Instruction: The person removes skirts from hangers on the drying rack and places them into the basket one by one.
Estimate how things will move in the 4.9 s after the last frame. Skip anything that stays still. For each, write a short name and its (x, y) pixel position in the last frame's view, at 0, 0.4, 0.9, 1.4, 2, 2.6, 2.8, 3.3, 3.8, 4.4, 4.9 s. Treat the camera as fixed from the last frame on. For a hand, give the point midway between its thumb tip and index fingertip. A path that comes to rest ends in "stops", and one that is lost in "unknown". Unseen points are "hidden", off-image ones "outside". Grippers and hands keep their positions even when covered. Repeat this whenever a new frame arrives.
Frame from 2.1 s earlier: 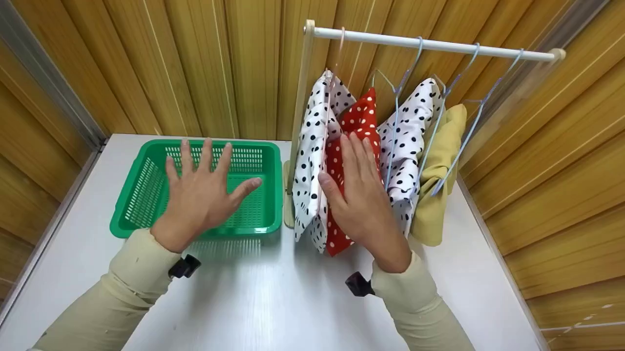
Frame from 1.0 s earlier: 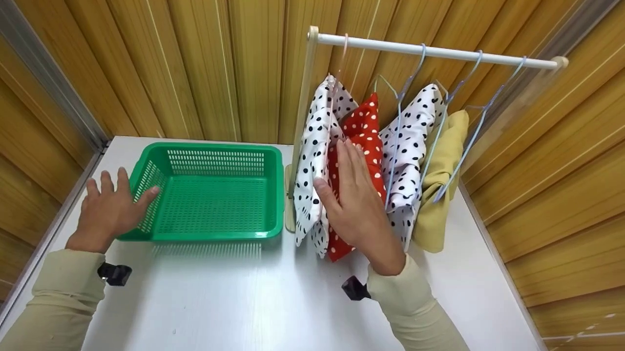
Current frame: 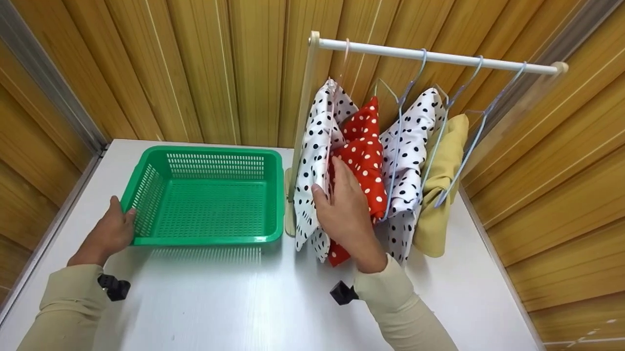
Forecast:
white skirt with black polka dots: (315, 168) (315, 168) (316, 175) (319, 174) (320, 174) (322, 178) (323, 180) (323, 182) (324, 183) (324, 187) (325, 188)
pink hanger: (332, 121) (332, 121) (335, 123) (344, 120) (352, 114) (360, 118) (361, 120) (363, 122) (363, 122) (364, 127) (365, 128)
left hand: (126, 203) (126, 203) (124, 205) (125, 204) (124, 204) (125, 204) (125, 205) (125, 204) (131, 201) (134, 200) (162, 175)
right hand: (328, 173) (327, 173) (331, 175) (342, 174) (347, 174) (356, 188) (357, 191) (358, 193) (359, 193) (358, 204) (357, 205)

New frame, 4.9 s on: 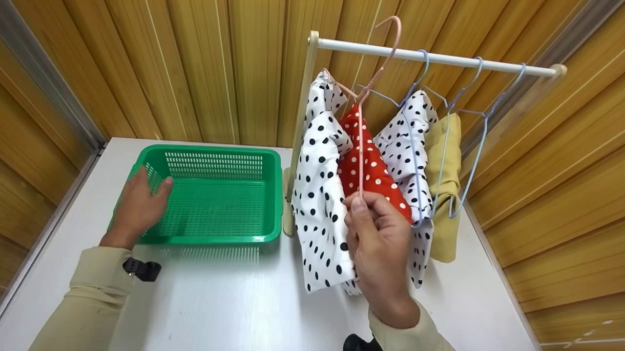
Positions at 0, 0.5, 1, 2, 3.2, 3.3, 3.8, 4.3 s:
white skirt with black polka dots: (320, 187) (319, 186) (318, 185) (318, 191) (309, 201) stops
pink hanger: (360, 128) (357, 126) (356, 125) (373, 121) (386, 124) (389, 124) (386, 120) (377, 117)
left hand: (159, 174) (225, 168) (280, 176) (297, 185) (275, 190) (273, 190) (271, 191) (266, 189)
right hand: (352, 205) (350, 204) (348, 204) (363, 200) (380, 195) (383, 194) (386, 193) (382, 187)

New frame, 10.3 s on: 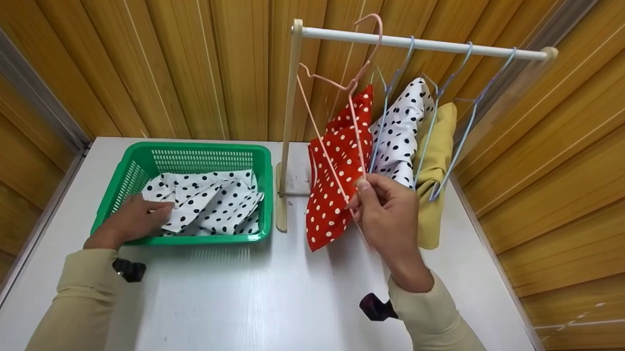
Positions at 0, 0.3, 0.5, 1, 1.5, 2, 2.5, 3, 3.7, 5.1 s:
pink hanger: (346, 125) (348, 125) (349, 123) (346, 112) (334, 109) (329, 113) (325, 114) (319, 115) stops
left hand: (178, 211) (137, 200) (103, 199) (108, 212) (99, 211) stops
right hand: (361, 187) (362, 185) (362, 184) (357, 172) (346, 162) (340, 162) (332, 162) (327, 161) (323, 161) (321, 164)

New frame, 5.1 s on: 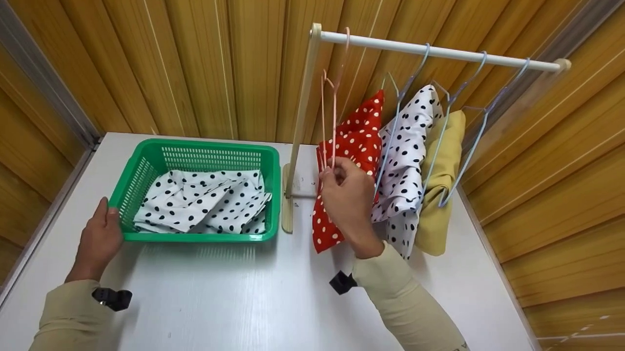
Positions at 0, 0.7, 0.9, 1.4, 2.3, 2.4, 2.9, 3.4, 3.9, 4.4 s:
red skirt with white polka dots: (352, 152) (352, 152) (352, 152) (352, 152) (352, 152) (352, 152) (352, 152) (352, 152) (352, 152) (347, 173)
right hand: (331, 167) (335, 161) (337, 162) (336, 166) (360, 167) (363, 166) (380, 164) (393, 165) (395, 156) (381, 162)

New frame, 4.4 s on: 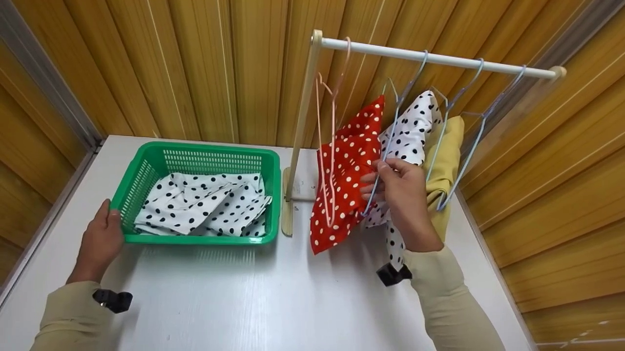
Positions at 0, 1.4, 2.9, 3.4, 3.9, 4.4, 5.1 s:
red skirt with white polka dots: (347, 175) (350, 192) (338, 201) (347, 204) (338, 205) stops
right hand: (381, 166) (401, 169) (393, 175) stops

